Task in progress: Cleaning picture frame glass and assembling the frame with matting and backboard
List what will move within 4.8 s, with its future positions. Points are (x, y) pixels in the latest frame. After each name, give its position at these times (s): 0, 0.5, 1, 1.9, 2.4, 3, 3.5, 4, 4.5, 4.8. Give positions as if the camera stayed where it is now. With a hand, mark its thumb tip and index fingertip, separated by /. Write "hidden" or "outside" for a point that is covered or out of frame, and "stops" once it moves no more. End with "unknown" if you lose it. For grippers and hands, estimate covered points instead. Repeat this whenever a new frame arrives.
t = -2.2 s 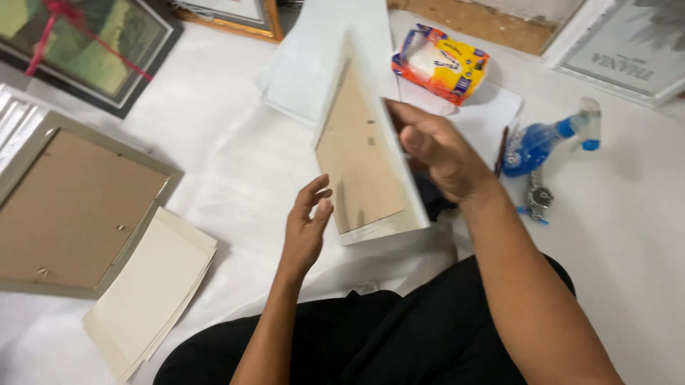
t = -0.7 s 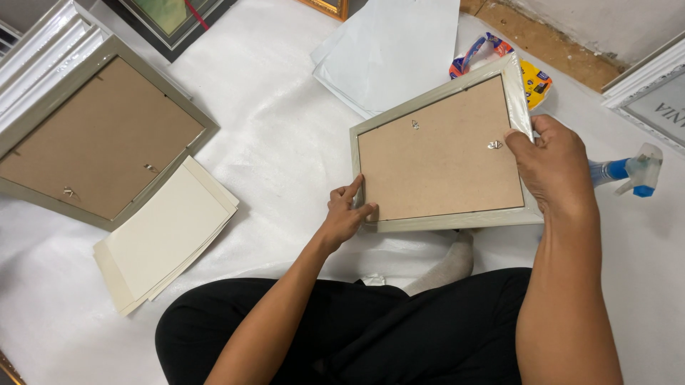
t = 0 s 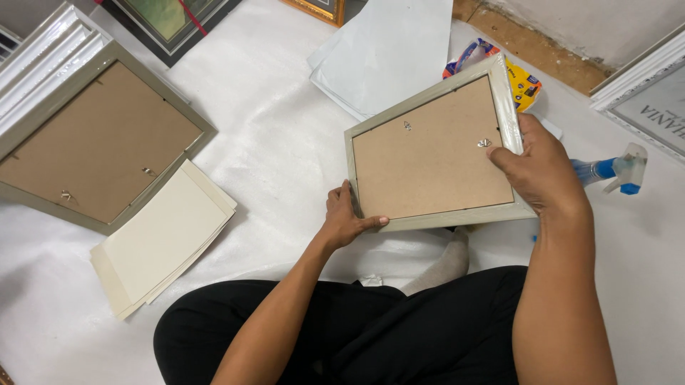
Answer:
silver picture frame with brown backboard: (430, 153) (399, 148) (341, 184) (357, 185) (345, 185) stops
dark navy cloth: (464, 215) (464, 215) (464, 215) (487, 198) (400, 164) (358, 171) (261, 168) (263, 194) (317, 246) (364, 225)
left hand: (389, 220)/(345, 182) (321, 165)/(306, 178) (273, 182)/(256, 190) (465, 227)/(451, 195) (370, 187)/(371, 145) (363, 184)/(373, 168) (253, 170)/(257, 160) (261, 195)/(265, 193) (313, 242)/(314, 244) (373, 228)/(373, 226)
right hand: (496, 156)/(502, 124) (482, 145)/(486, 105) (414, 179)/(420, 173) (426, 145)/(423, 127) (465, 121)/(456, 108) (412, 204)/(415, 202) (405, 206)/(409, 202) (397, 203)/(406, 198) (401, 196)/(406, 193) (408, 195)/(407, 189)

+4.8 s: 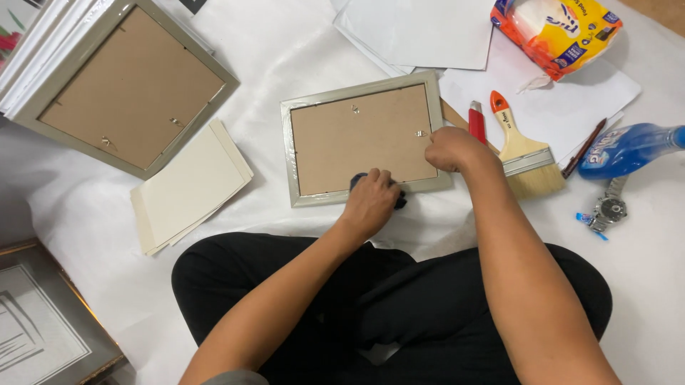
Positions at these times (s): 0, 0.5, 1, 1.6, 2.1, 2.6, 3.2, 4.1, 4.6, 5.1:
silver picture frame with brown backboard: (364, 140) (364, 140) (364, 140) (364, 140) (364, 140) (363, 147) (364, 120) (480, 251) hidden hidden
dark navy cloth: (378, 190) (437, 194) (453, 129) (355, 64) (254, 176) (271, 183) stops
left hand: (391, 193)/(393, 191) (432, 192)/(433, 185) (442, 125)/(442, 115) (349, 72)/(345, 50) (264, 157)/(262, 158) (287, 129)/(277, 142) (268, 113)/(265, 108) (390, 192)/(387, 156) (608, 229)/(543, 150) outside
right hand: (434, 158)/(437, 151) (453, 128)/(454, 108) (491, 91)/(484, 74) (477, 100)/(469, 88) (438, 141)/(451, 131) (419, 135)/(443, 136) (449, 101)/(449, 59) outside unknown

